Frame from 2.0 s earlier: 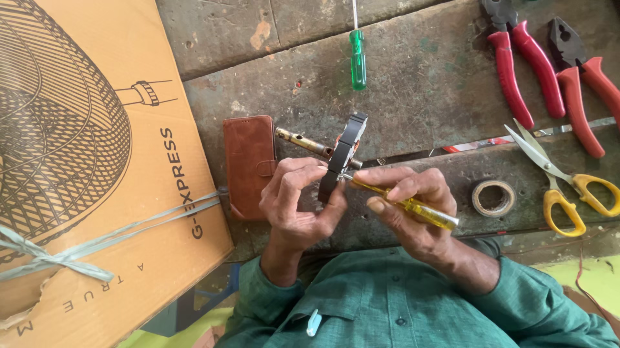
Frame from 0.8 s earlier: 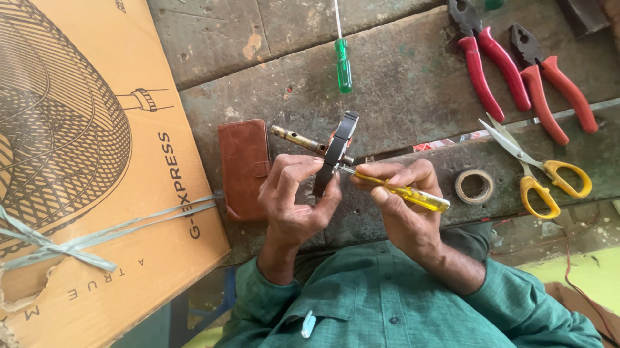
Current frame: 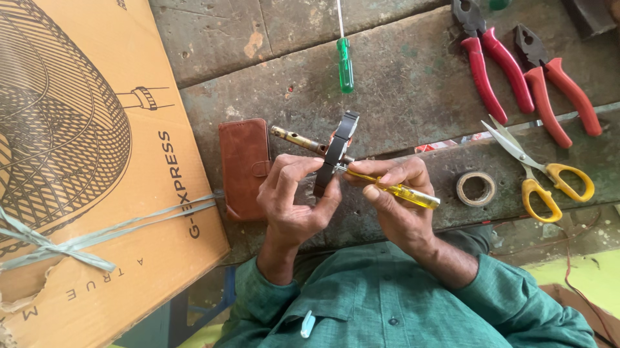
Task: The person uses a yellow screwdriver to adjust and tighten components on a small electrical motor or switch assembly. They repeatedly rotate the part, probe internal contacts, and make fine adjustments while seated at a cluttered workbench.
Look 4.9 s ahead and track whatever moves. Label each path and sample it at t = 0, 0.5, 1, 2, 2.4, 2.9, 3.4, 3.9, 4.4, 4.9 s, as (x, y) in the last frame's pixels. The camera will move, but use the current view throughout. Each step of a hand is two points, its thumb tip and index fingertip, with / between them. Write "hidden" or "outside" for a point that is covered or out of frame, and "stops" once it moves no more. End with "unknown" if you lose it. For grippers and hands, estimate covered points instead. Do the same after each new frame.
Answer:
black fan stator with metal shaft: (335, 155) (334, 154) (333, 153) (351, 149) (348, 137) (345, 133) (347, 131) (348, 134) (349, 139) (349, 144)
yellow tester screwdriver: (392, 188) (394, 190) (397, 167) (454, 143) (417, 159) (397, 164) (389, 169) (386, 172) (393, 172) (482, 120)
left hand: (334, 175)/(318, 162) (333, 175)/(317, 161) (337, 166)/(316, 140) (357, 155)/(347, 129) (358, 144)/(342, 116) (356, 144)/(340, 121) (354, 141)/(340, 119) (358, 144)/(341, 122) (356, 147)/(344, 123) (358, 153)/(346, 127)
right hand: (371, 192)/(385, 180) (367, 195)/(382, 182) (370, 178)/(385, 165) (432, 168)/(442, 153) (381, 174)/(394, 171) (360, 180)/(371, 182) (356, 179)/(361, 185) (357, 179)/(358, 184) (364, 185)/(364, 188) (454, 132)/(457, 121)

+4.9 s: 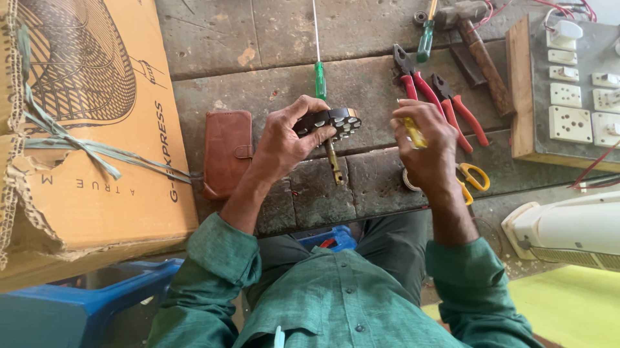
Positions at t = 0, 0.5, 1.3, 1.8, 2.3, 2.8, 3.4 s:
black fan stator with metal shaft: (327, 124) (323, 128) (304, 133) (309, 139) (305, 142) (299, 143) (305, 145)
yellow tester screwdriver: (412, 130) (387, 125) (376, 115) stops
left hand: (334, 132)/(325, 110) (327, 134)/(328, 109) (325, 166)/(315, 103) (315, 184)/(308, 100) (312, 185)/(300, 101) (309, 188)/(284, 95) (318, 183)/(278, 110)
right hand: (397, 124)/(399, 113) (394, 125)/(382, 109) (329, 174)/(332, 147) (336, 178)/(330, 166) (330, 190)/(325, 186) (353, 183)/(341, 156) (325, 177)/(323, 164)

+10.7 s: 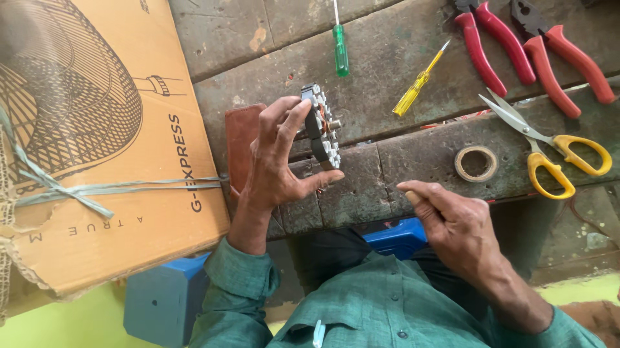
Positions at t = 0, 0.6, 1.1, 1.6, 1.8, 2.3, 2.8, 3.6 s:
black fan stator with metal shaft: (321, 127) (315, 118) (311, 119) (296, 136) (296, 137) (303, 132) (306, 143) (309, 137)
brown leather phone case: (246, 150) (246, 150) (246, 150) (246, 150) (246, 150) (246, 150) (246, 150) (190, 95)
left hand: (343, 177)/(306, 105) (335, 165)/(337, 141) (332, 163)/(335, 147) (331, 171)/(278, 121) (332, 170)/(276, 118) (311, 174)/(265, 106) (290, 150)/(279, 117) (223, 105)/(173, 76)
right hand: (409, 199)/(404, 184) (393, 229)/(384, 207) (359, 146)/(347, 145) (355, 134)/(341, 138) (355, 134)/(340, 140) (366, 135)/(351, 137) (285, 171)/(277, 114) (294, 160)/(284, 123)

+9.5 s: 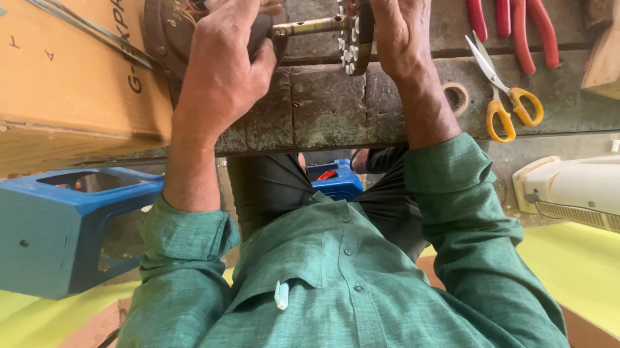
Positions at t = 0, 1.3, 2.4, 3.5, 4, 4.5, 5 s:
black fan stator with metal shaft: (357, 27) (347, 23) outside (360, 22) stops
round dark fan motor housing: (211, 27) (207, 15) outside stops
left hand: (273, 39)/outside (268, 75)/(255, 31) (372, 63)/outside (370, 83)/(341, 6) (367, 81)/(337, 6) stops
right hand: outside outside (440, 103)/(437, 83) outside outside unknown

